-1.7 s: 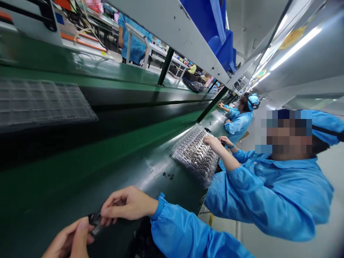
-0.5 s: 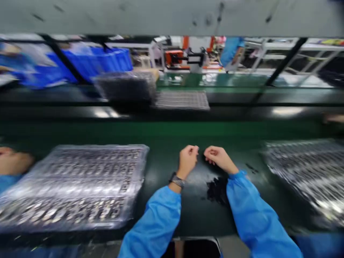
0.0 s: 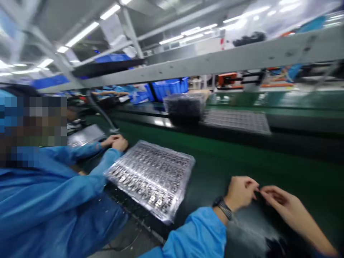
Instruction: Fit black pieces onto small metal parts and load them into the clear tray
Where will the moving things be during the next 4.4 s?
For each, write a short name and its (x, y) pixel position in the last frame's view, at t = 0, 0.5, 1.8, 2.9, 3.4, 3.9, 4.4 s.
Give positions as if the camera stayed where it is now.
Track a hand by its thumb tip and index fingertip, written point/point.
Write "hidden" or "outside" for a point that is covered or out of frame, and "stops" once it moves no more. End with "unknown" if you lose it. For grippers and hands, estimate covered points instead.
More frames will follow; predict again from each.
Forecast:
small black piece: (259, 189) (257, 189) (255, 185) stops
right hand: (257, 191)/(258, 192) (257, 187)/(258, 189) (254, 188)/(257, 189) (251, 185)/(257, 189) stops

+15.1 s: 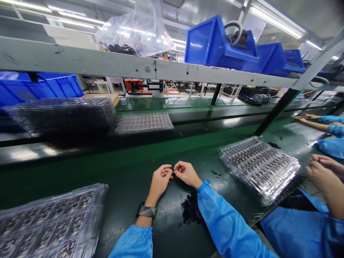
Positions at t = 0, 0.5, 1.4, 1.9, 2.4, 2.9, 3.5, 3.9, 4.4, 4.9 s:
small metal part: hidden hidden (172, 135) (169, 136) (165, 136) (172, 174) stops
left hand: (173, 171)/(171, 168) (170, 169)/(167, 168) (172, 135)/(166, 135) (176, 134)/(168, 133) (165, 132)/(164, 133) (174, 173)/(171, 169) (172, 172)/(171, 170) stops
right hand: (175, 173)/(174, 171) (174, 172)/(174, 171) (178, 165)/(179, 164) (180, 163)/(180, 164) (180, 163)/(180, 165) (177, 170)/(177, 169) (175, 171)/(174, 172) (173, 171)/(171, 174) (173, 173)/(169, 173) (171, 171)/(172, 174)

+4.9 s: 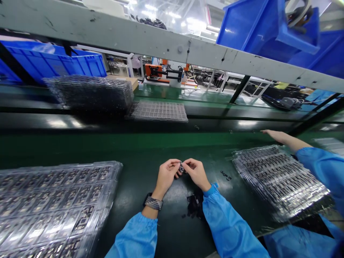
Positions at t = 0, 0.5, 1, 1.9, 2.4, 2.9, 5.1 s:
small metal part: (181, 168) (184, 170) (171, 160) outside (68, 219) hidden hidden
left hand: (182, 163)/(181, 162) (185, 167)/(185, 162) (174, 161)/(170, 158) outside/(33, 241) (75, 219)/(71, 212) (73, 220)/(70, 213) outside/(193, 256)
right hand: (182, 163)/(182, 166) (183, 163)/(185, 167) (186, 170)/(184, 168) (186, 168)/(183, 166) (185, 166)/(183, 164) (186, 167)/(184, 164) (185, 180)/(182, 176)

